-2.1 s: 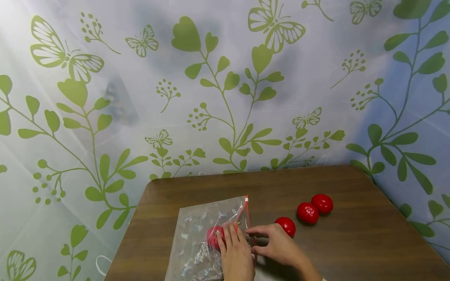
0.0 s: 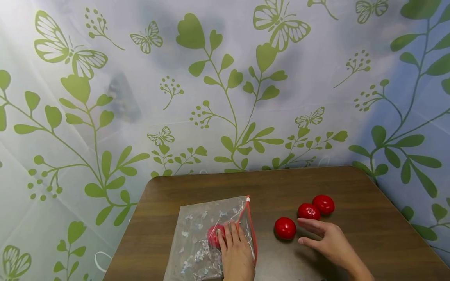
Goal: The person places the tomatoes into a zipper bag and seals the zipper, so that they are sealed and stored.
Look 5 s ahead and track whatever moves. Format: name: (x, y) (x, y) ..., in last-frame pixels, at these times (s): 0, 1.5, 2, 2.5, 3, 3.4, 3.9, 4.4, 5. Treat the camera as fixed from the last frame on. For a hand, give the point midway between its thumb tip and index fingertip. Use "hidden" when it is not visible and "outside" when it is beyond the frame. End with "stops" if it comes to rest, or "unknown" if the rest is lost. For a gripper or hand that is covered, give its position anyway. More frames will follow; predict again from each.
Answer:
red tomato: (285, 229) (284, 227) (284, 226) (278, 224) (265, 226) (257, 227) (251, 229) stops
right hand: (302, 231) (292, 227) (293, 227) (286, 224) (271, 225) (263, 225) (257, 229) stops

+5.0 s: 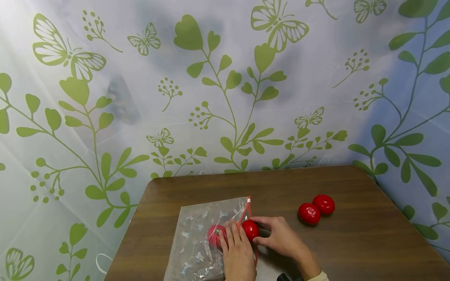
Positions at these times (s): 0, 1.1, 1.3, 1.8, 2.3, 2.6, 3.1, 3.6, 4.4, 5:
right hand: (254, 231) (248, 231) (248, 232) (251, 236) (243, 236) (244, 236) (266, 231) (295, 225) (341, 217) (347, 213)

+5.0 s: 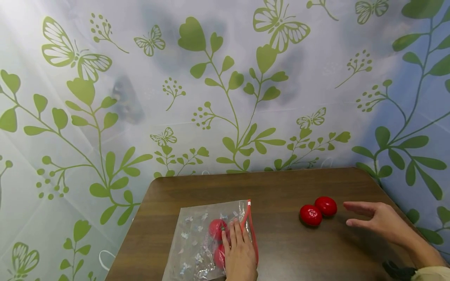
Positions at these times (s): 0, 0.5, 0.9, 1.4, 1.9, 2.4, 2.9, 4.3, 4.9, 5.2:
red tomato: (326, 207) (326, 207) (325, 206) (325, 207) (325, 206) (333, 206) (331, 211) (270, 231) (259, 238) (257, 239)
right hand: (349, 214) (340, 210) (335, 207) (334, 206) (333, 206) (341, 207) (339, 211) (276, 230) (264, 238) (262, 239)

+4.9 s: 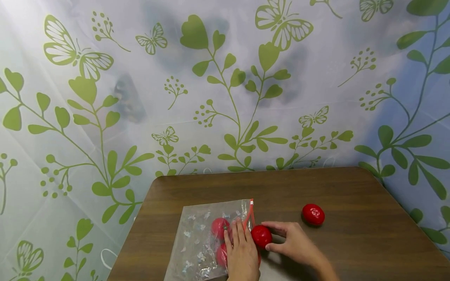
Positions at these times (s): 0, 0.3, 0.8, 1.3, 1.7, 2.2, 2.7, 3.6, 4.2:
right hand: (267, 237) (264, 238) (259, 242) (251, 243) (252, 244) (247, 243) (258, 238) (300, 233) (331, 231)

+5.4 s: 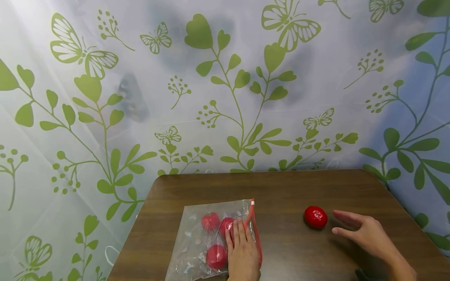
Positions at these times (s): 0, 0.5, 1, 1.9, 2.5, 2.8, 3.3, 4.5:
red tomato: (316, 217) (316, 217) (315, 217) (314, 220) (295, 224) (282, 225) (264, 232) (250, 235)
right hand: (337, 222) (330, 220) (324, 219) (321, 221) (303, 226) (290, 226) (272, 233) (255, 236)

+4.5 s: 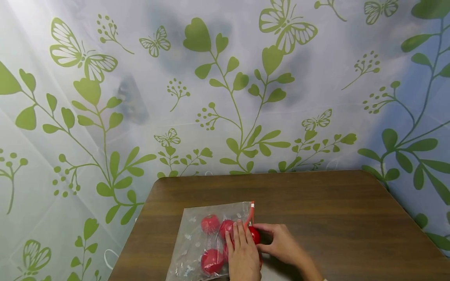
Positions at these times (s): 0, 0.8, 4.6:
red tomato: (250, 237) (247, 237) (235, 238)
left hand: (254, 245) (255, 245) (239, 206)
right hand: (255, 237) (254, 237) (255, 273)

